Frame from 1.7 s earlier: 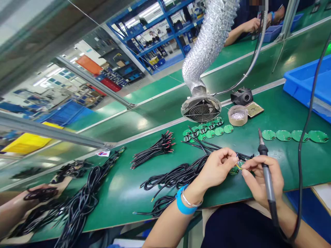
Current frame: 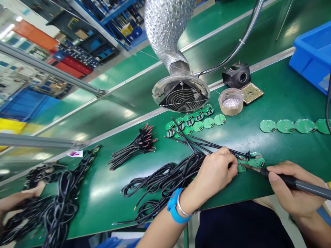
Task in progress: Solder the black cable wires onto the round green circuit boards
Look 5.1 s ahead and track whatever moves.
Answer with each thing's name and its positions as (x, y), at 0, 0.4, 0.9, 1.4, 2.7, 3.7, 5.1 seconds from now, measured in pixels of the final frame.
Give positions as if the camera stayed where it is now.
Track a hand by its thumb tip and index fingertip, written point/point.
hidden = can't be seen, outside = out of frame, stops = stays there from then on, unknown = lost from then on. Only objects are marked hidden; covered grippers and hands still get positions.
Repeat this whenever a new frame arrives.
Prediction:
grey and black soldering iron: (290, 181) (289, 182) (296, 188) (302, 197) (287, 207) (293, 220) (294, 195)
left hand: (234, 165)/(236, 169) (233, 164)/(235, 169) (233, 163)/(235, 169) (238, 175)/(238, 173) (237, 163)/(235, 165) (235, 163)/(235, 165) (234, 170)/(238, 170)
right hand: (269, 172)/(268, 172) (268, 173)/(267, 171) (290, 187)/(288, 177) (279, 188)/(284, 181) (263, 185)/(262, 183) (269, 196)/(267, 191) (269, 181)/(275, 170)

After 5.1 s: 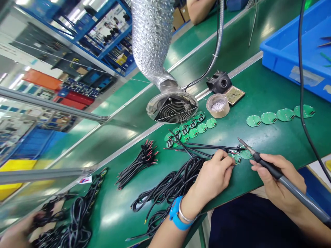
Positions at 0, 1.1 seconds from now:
grey and black soldering iron: (279, 176) (277, 184)
right hand: (259, 169)/(261, 157) (263, 176)/(260, 162)

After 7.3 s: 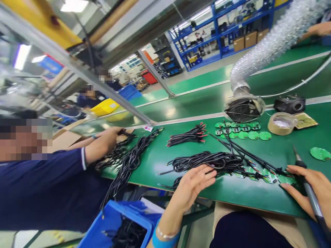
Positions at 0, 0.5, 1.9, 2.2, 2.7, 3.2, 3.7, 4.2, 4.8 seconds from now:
grey and black soldering iron: hidden (308, 191) outside outside (313, 194) (281, 187) (277, 178) (280, 178) (303, 193)
strip of round green circuit boards with wires: hidden (261, 174) (294, 173) (294, 173) (294, 173) (251, 170) (248, 169) (247, 169) (266, 172)
coiled black cable: (217, 163) (228, 162) (244, 147) (246, 147) (244, 141) (219, 148) (194, 156) (205, 160) (211, 157)
left hand: (209, 173)/(211, 166) (241, 140)/(235, 127) (291, 180)/(292, 179) (296, 175)/(296, 177) (289, 151)/(278, 155) unknown

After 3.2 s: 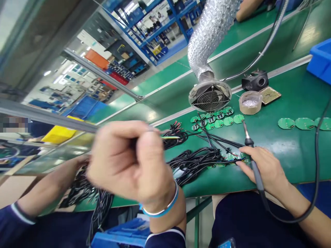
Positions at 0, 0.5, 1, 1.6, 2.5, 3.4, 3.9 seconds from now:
grey and black soldering iron: (255, 167) (252, 160) (254, 158) (274, 167) (282, 167) (287, 177) (317, 165)
strip of round green circuit boards with wires: (228, 159) (225, 158) (224, 159) (241, 156) (246, 154) (266, 150) (266, 150)
coiled black cable: (184, 151) (157, 169) (175, 166) (184, 160) (199, 153) (205, 152) (205, 151)
right hand: (242, 158)/(242, 150) (236, 158)/(237, 146) (241, 153)/(240, 146) (263, 161)/(256, 148) (266, 159)/(263, 146) (265, 164)/(268, 156) (297, 162)/(301, 146)

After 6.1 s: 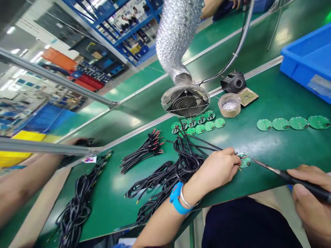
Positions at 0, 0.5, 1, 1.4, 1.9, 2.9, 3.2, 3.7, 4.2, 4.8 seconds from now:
grey and black soldering iron: hidden (297, 180) (302, 182) (303, 185) (290, 202) (282, 216) (298, 212) (294, 204) (291, 202) (287, 216)

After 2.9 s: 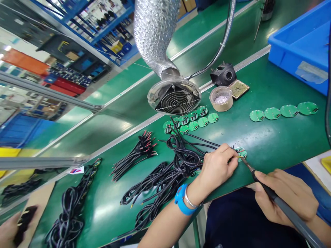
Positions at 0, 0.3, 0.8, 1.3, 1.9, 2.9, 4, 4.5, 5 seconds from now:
grey and black soldering iron: (279, 202) (294, 196) (290, 189) (287, 187) (284, 201) (267, 95) hidden hidden hidden
strip of round green circuit boards with wires: (239, 154) (239, 154) (239, 154) (239, 154) (239, 154) (231, 156) hidden outside (81, 172)
coiled black cable: (184, 157) (184, 157) (184, 157) (184, 157) (185, 157) (185, 155) hidden outside (69, 223)
left hand: (235, 157)/(237, 158) (234, 157)/(236, 158) (236, 160)/(237, 159) (235, 159)/(236, 160) (236, 158)/(235, 160) (231, 168)/(230, 145) unknown
right hand: (261, 182)/(257, 176) (277, 188)/(271, 179) (274, 180)/(270, 174) (272, 178)/(267, 173) (268, 189)/(263, 183) (246, 92)/(242, 88) unknown

